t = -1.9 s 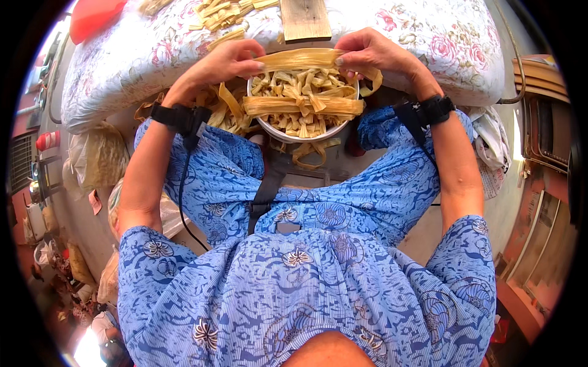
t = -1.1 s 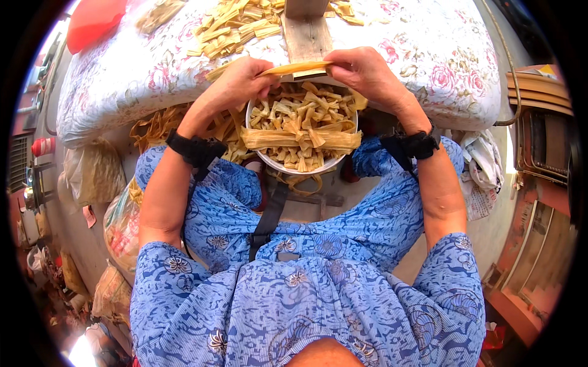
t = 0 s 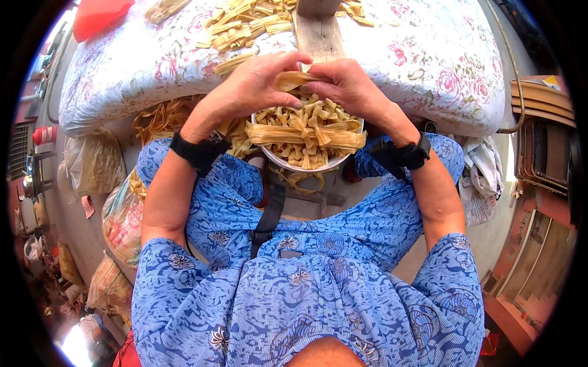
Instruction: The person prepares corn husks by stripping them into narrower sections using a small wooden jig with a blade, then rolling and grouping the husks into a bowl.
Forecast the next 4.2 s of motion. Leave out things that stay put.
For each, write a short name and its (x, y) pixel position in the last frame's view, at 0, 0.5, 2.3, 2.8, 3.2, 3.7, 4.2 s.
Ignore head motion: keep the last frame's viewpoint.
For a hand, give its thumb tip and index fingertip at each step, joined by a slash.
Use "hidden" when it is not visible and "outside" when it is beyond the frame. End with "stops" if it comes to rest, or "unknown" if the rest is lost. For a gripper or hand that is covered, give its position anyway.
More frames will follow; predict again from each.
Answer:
long yellow corn husk strip: (291, 80) (310, 74) (316, 53) (323, 47) (321, 49) (317, 16) (307, 49)
left hand: (292, 92)/(301, 62) (301, 81)/(304, 78) (325, 59)/(312, 63) (310, 56)/(316, 70) (307, 54)/(307, 67) (305, 18)/(305, 25) (304, 53)/(303, 54)
right hand: (310, 86)/(312, 82) (331, 77)/(325, 79) (319, 59)/(318, 55) (350, 35)/(340, 32) (334, 40)/(338, 45) (339, 11)/(338, 17) (340, 62)/(345, 60)

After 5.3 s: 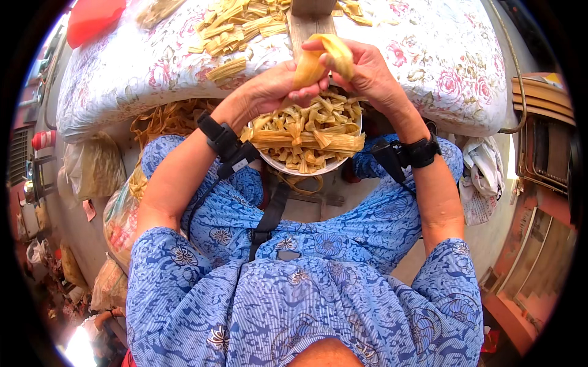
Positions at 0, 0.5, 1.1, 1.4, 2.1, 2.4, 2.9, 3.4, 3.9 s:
long yellow corn husk strip: (317, 57) (317, 58) (309, 61) (311, 56) (311, 61) (308, 33) (303, 29) (312, 50) (322, 80)
left hand: (320, 66)/(322, 82) (309, 50)/(320, 58) (307, 53)/(312, 65) (303, 50)/(311, 62) (300, 63)/(299, 77) (294, 35)/(296, 49) (294, 32)/(293, 38) (329, 90)/(321, 82) (295, 57)/(302, 63)
right hand: (323, 59)/(308, 50) (321, 59)/(323, 52) (317, 64)/(318, 64) (326, 45)/(322, 44) (325, 47)/(326, 50) (333, 21)/(335, 26) (331, 39)/(334, 44) (328, 58)/(330, 66) (317, 89)/(310, 102)

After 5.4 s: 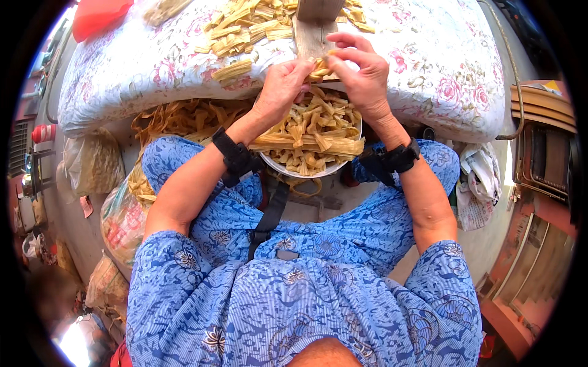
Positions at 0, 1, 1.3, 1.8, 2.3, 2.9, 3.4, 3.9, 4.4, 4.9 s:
long yellow corn husk strip: (318, 70) (318, 75) (319, 24) (299, 39) (300, 73) (311, 77) (326, 84) (330, 74) (323, 70) (318, 70)
left hand: (314, 62)/(318, 73) (304, 73)/(305, 83) (306, 26)/(304, 32) (293, 43)/(296, 51) (293, 73)/(292, 80) (302, 81)/(305, 83) (310, 88)/(315, 83) (326, 82)/(331, 91) (311, 63)/(319, 65) (315, 64)/(312, 67)
right hand: (334, 59)/(333, 56) (335, 62)/(335, 66) (339, 21)/(339, 23) (323, 82)/(329, 83) (306, 116)/(306, 106) (318, 99)/(325, 98) (340, 70)/(348, 76) (325, 82)/(312, 70) (323, 73)/(331, 72) (329, 70)/(326, 68)

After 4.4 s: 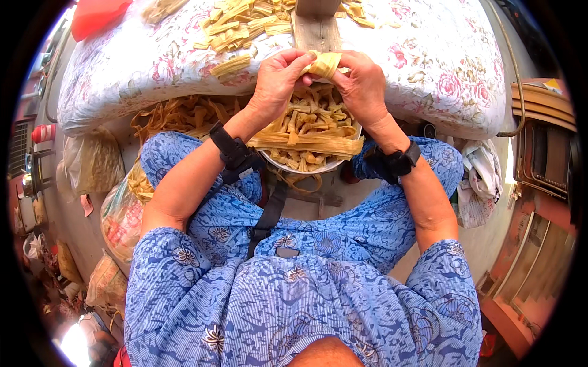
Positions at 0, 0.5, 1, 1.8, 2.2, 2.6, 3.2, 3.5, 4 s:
long yellow corn husk strip: (322, 64) (318, 65) (314, 70) (308, 20) (324, 61) (328, 78) (320, 66) (312, 78) (321, 61)
left hand: (310, 58)/(318, 60) (315, 59)/(312, 62) (306, 66)/(310, 75) (302, 21)/(304, 24) (320, 67)/(321, 63) (315, 84)/(313, 77) (316, 73)/(321, 83) (324, 79)/(331, 91) (313, 53)/(322, 60)
right hand: (323, 67)/(331, 66) (328, 65)/(326, 63) (324, 58)/(314, 55) (337, 32)/(338, 41) (329, 68)/(329, 62) (336, 58)/(336, 59) (316, 65)/(301, 69) (313, 78)/(308, 71) (319, 62)/(320, 68)

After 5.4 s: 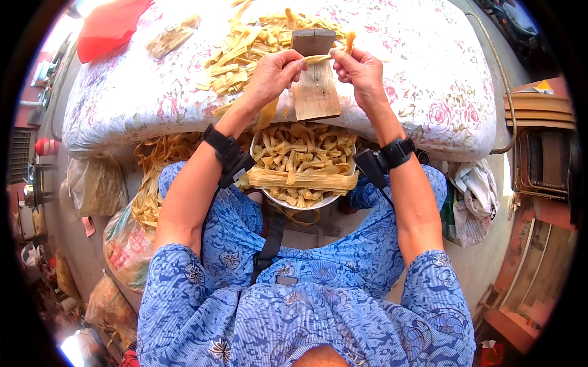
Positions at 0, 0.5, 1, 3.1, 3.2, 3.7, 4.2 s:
long yellow corn husk strip: (313, 60) (300, 76) (321, 108) (319, 97) (315, 99) (313, 80) (293, 63)
left hand: (305, 64)/(306, 71) (297, 79)/(298, 82) (307, 113)/(309, 104) (305, 107)/(310, 122) (302, 110)/(307, 126) (297, 79)/(296, 95) (286, 69)/(286, 78)
right hand: (333, 53)/(331, 58) (320, 105)/(326, 104) (331, 93)/(326, 101) (343, 84)/(341, 79) (342, 85)/(335, 81) (345, 71)/(341, 75) (327, 74)/(327, 77)

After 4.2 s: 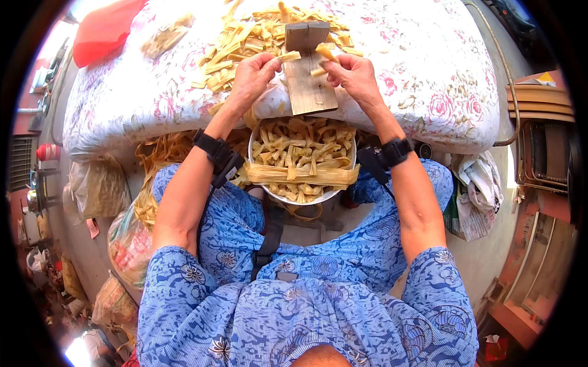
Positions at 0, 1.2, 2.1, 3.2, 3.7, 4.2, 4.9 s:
long yellow corn husk strip: (288, 57) (310, 114) (319, 86) (290, 60) (313, 107) (315, 96) (307, 93)
left hand: (281, 62)/(282, 72) (320, 116)/(324, 127) (304, 88)/(311, 102) (287, 61)/(286, 68) (314, 117)/(308, 106) (305, 98)/(312, 112) (300, 85)/(306, 89)
right hand: (323, 67)/(324, 69) (304, 119)/(301, 103) (339, 70)/(337, 70) (319, 60)/(322, 65) (318, 91)/(320, 99) (313, 102)/(296, 102) (309, 94)/(308, 95)

